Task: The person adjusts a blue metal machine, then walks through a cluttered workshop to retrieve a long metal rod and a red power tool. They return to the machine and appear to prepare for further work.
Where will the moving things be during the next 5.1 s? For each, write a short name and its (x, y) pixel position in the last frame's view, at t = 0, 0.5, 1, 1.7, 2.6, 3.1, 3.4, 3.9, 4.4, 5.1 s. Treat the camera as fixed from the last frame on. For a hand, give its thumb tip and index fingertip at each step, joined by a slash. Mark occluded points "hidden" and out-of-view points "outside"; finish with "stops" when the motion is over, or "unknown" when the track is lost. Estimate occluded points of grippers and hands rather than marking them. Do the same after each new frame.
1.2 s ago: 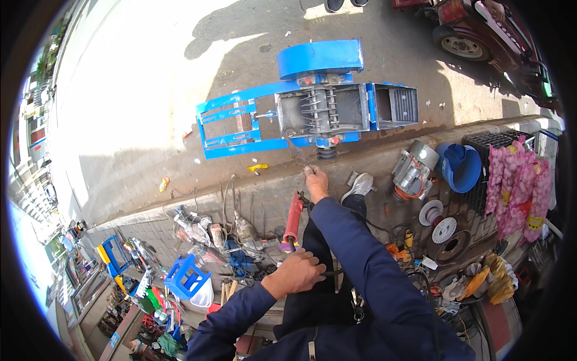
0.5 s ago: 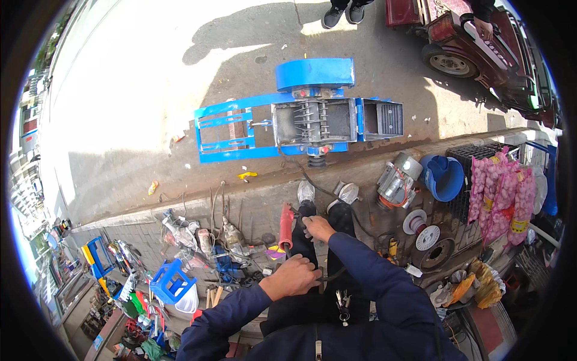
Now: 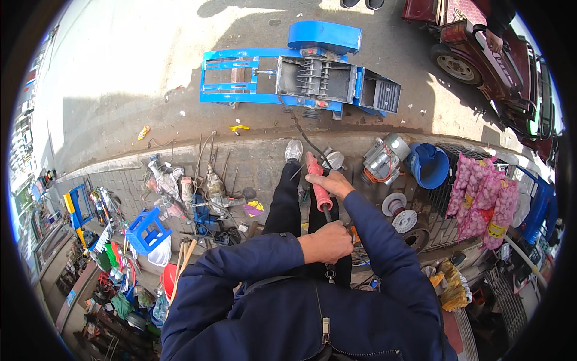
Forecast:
red welding electrode holder: (318, 183) (373, 195) (420, 194) (394, 245) (418, 282) (422, 270) (423, 278) (409, 306) (404, 309) (409, 276)
left hand: (334, 254)/(335, 248) (363, 271)/(369, 266) (314, 205)/(311, 201) (364, 280)/(366, 273) (388, 291)/(389, 287) (396, 272)/(396, 269) (400, 279)/(400, 276) (390, 304)/(385, 304) (385, 309)/(382, 309) (391, 278)/(389, 279)
right hand: (310, 178)/(322, 184) (371, 189)/(366, 187) (417, 193)/(414, 190) (392, 246)/(397, 234) outside outside outside (256, 267)/(254, 266) (305, 337)/(305, 336) outside

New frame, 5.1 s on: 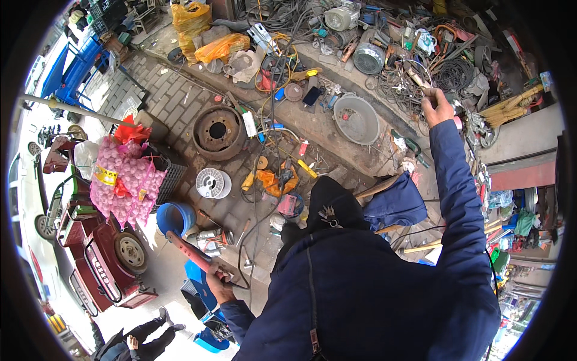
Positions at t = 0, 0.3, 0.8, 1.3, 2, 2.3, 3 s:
red welding electrode holder: (197, 256) (198, 259) (198, 260) (203, 225) (228, 217) (236, 216) (231, 266)
yellow welding face shield: (304, 74) (304, 74) (304, 74) (304, 74) (301, 55) (280, 81) (267, 247)
left hand: (215, 265)/(217, 270) (218, 268)/(221, 268) (223, 262)/(227, 264) (249, 239)/(249, 236) (257, 220)/(260, 224) (252, 222)/(242, 231) (266, 267)/(263, 259)
right hand: (424, 99)/(426, 92) (394, 107)/(396, 104) (350, 96)/(353, 96) (308, 77)/(311, 69) (312, 60)/(310, 56) (302, 80)/(293, 75) (287, 223)/(274, 229)

